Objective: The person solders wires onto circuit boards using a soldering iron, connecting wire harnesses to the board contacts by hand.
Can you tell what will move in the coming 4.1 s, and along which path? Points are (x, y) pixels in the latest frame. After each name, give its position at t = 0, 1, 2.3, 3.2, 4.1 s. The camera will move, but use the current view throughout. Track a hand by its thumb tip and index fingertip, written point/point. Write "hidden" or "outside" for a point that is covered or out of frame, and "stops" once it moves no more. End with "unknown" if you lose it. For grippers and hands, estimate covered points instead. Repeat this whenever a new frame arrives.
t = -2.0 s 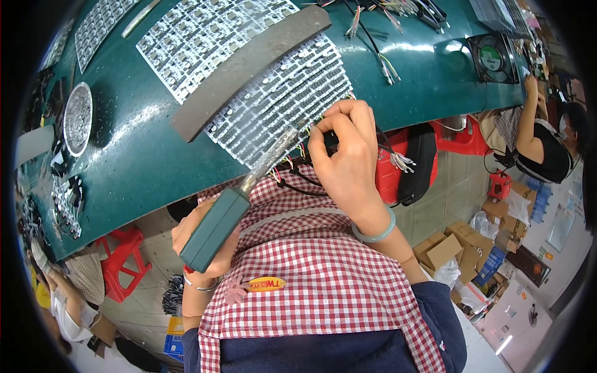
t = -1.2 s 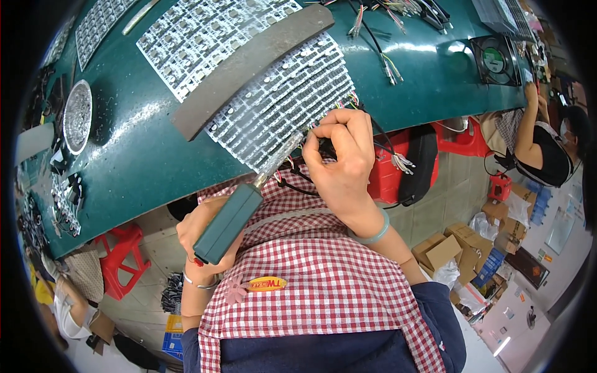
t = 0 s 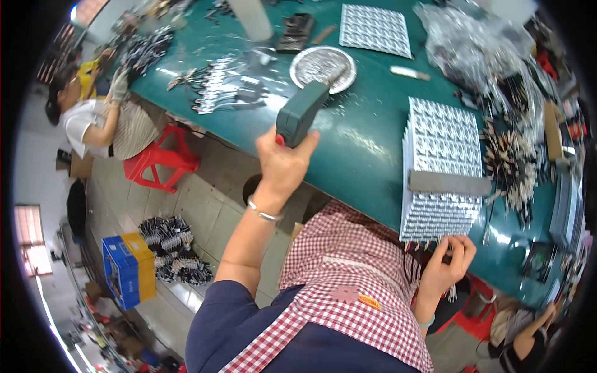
green soldering gun: (305, 107) (170, 228) (156, 250) (205, 217) (289, 186)
circuit board strip with attached wires: (215, 85) (215, 85) (182, 109) (461, 174) (455, 175)
left hand: (315, 136)/(307, 134) (188, 221)/(175, 214) (175, 236)/(165, 226) (243, 216)/(232, 191) (323, 203)/(316, 172)
right hand: (448, 240)/(450, 238) (228, 145)/(219, 117) (182, 91)/(190, 83) (492, 184)/(492, 174) (472, 188)/(494, 170)

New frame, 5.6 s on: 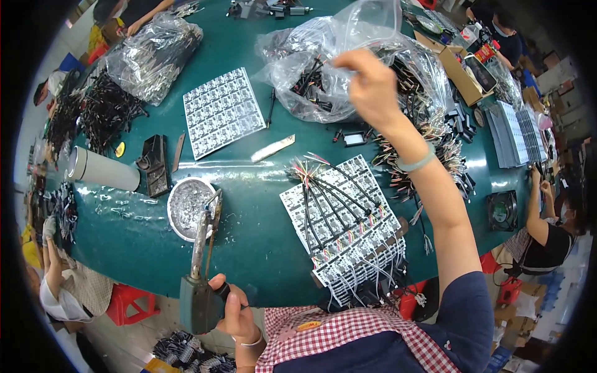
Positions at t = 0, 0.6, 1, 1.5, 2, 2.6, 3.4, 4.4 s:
green soldering gun: (200, 297) (199, 309) (192, 309) (216, 312) (251, 310) (294, 292) (363, 232) (369, 234)
clear plastic bag of cables: (317, 70) (317, 71) (322, 89) stops
short black cable with connector: hidden hidden hidden (456, 228) (457, 224) (424, 241) (389, 266) (382, 275)
short black cable with red tip: hidden hidden hidden (447, 219) (398, 221) stops
left hand: (230, 295)/(207, 277) (230, 305)/(213, 287) (226, 302)/(211, 282) (259, 310)/(239, 282) (290, 309)/(269, 282) (325, 302)/(310, 276) (385, 265)/(378, 237) (378, 271)/(381, 239)
right hand: (356, 78)/(342, 68) (314, 88)/(303, 79) (336, 42)/(327, 37) (453, 205)/(451, 202) (456, 231)/(455, 226) (424, 245)/(425, 232) (391, 269)/(387, 256) (382, 278)/(380, 264)

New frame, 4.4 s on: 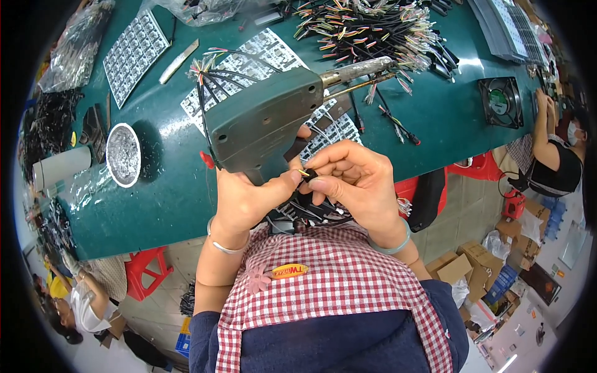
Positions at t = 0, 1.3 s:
green soldering gun: (269, 117) (228, 210)
short black cable with connector: (310, 174) (348, 122)
left hand: (297, 169)/(292, 120) (258, 218)/(242, 195)
right hand: (313, 180)/(309, 159) (342, 126)/(348, 115)

